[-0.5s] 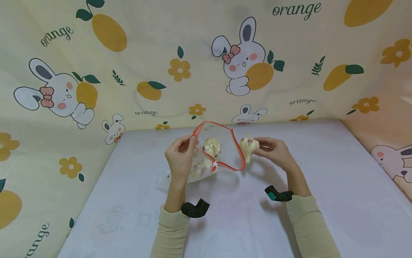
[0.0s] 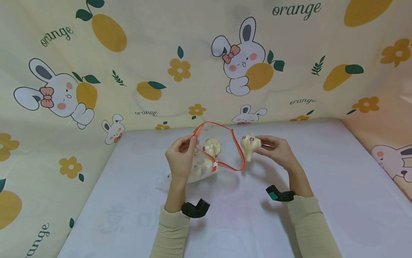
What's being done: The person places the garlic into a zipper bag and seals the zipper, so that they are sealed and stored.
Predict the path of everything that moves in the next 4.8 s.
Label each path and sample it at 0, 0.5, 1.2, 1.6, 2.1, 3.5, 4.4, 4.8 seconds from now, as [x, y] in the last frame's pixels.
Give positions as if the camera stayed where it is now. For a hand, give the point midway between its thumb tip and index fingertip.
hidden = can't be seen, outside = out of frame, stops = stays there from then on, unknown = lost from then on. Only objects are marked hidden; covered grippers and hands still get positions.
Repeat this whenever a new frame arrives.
white garlic bulb with purple marks: [250, 144] [252, 142] [252, 141] [251, 140] [248, 140] [239, 142] [232, 144] [227, 146]
right hand: [258, 144] [259, 143] [261, 141] [260, 141] [258, 141] [248, 143] [241, 146] [236, 148]

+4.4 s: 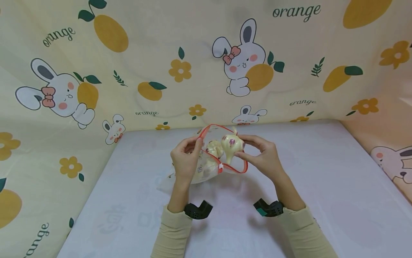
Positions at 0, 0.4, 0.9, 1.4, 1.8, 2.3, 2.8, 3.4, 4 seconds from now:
white garlic bulb with purple marks: [232, 145] [228, 147] [218, 152] [215, 152] [210, 167] hidden hidden hidden hidden
left hand: [205, 138] [206, 138] [207, 139] [207, 139] [208, 139] [213, 138] [215, 137] [219, 137] [231, 148]
right hand: [241, 147] [236, 149] [226, 154] [225, 154] [226, 154] [235, 155] [250, 157] [255, 169] [250, 181]

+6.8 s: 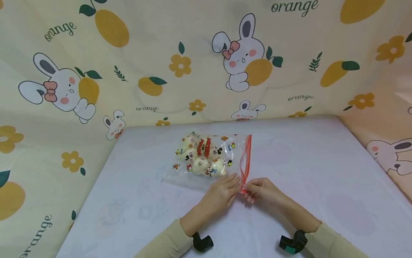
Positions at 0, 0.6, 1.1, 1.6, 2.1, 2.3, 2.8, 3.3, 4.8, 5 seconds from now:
left hand: [244, 188] [244, 194] [247, 206] [248, 195] [250, 196] [251, 196] [256, 193] [257, 193] [258, 189] [258, 190]
right hand: [247, 190] [246, 187] [247, 190] [246, 191] [247, 191] [248, 191] [251, 189] [252, 186] [251, 181] [252, 180]

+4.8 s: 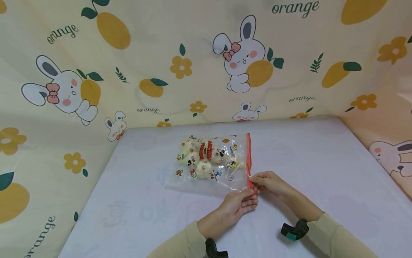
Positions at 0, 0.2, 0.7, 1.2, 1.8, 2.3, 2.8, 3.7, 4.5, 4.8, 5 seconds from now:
right hand: [252, 183] [253, 182] [252, 178] [252, 176] [252, 172] [252, 170] [252, 169] [251, 168] [252, 161] stops

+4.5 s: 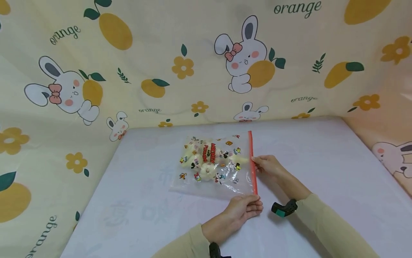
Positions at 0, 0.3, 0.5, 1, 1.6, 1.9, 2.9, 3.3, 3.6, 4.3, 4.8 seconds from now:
right hand: [254, 161] [254, 161] [254, 160] [254, 158] [254, 155] [254, 153] [255, 150] [255, 149] [256, 148] [256, 146] [256, 144]

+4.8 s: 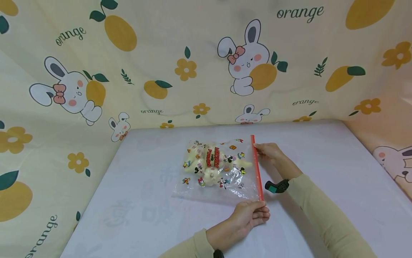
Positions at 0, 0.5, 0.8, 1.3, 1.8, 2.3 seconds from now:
left hand: [271, 203] [271, 204] [271, 205] [272, 205] [274, 207] [279, 208]

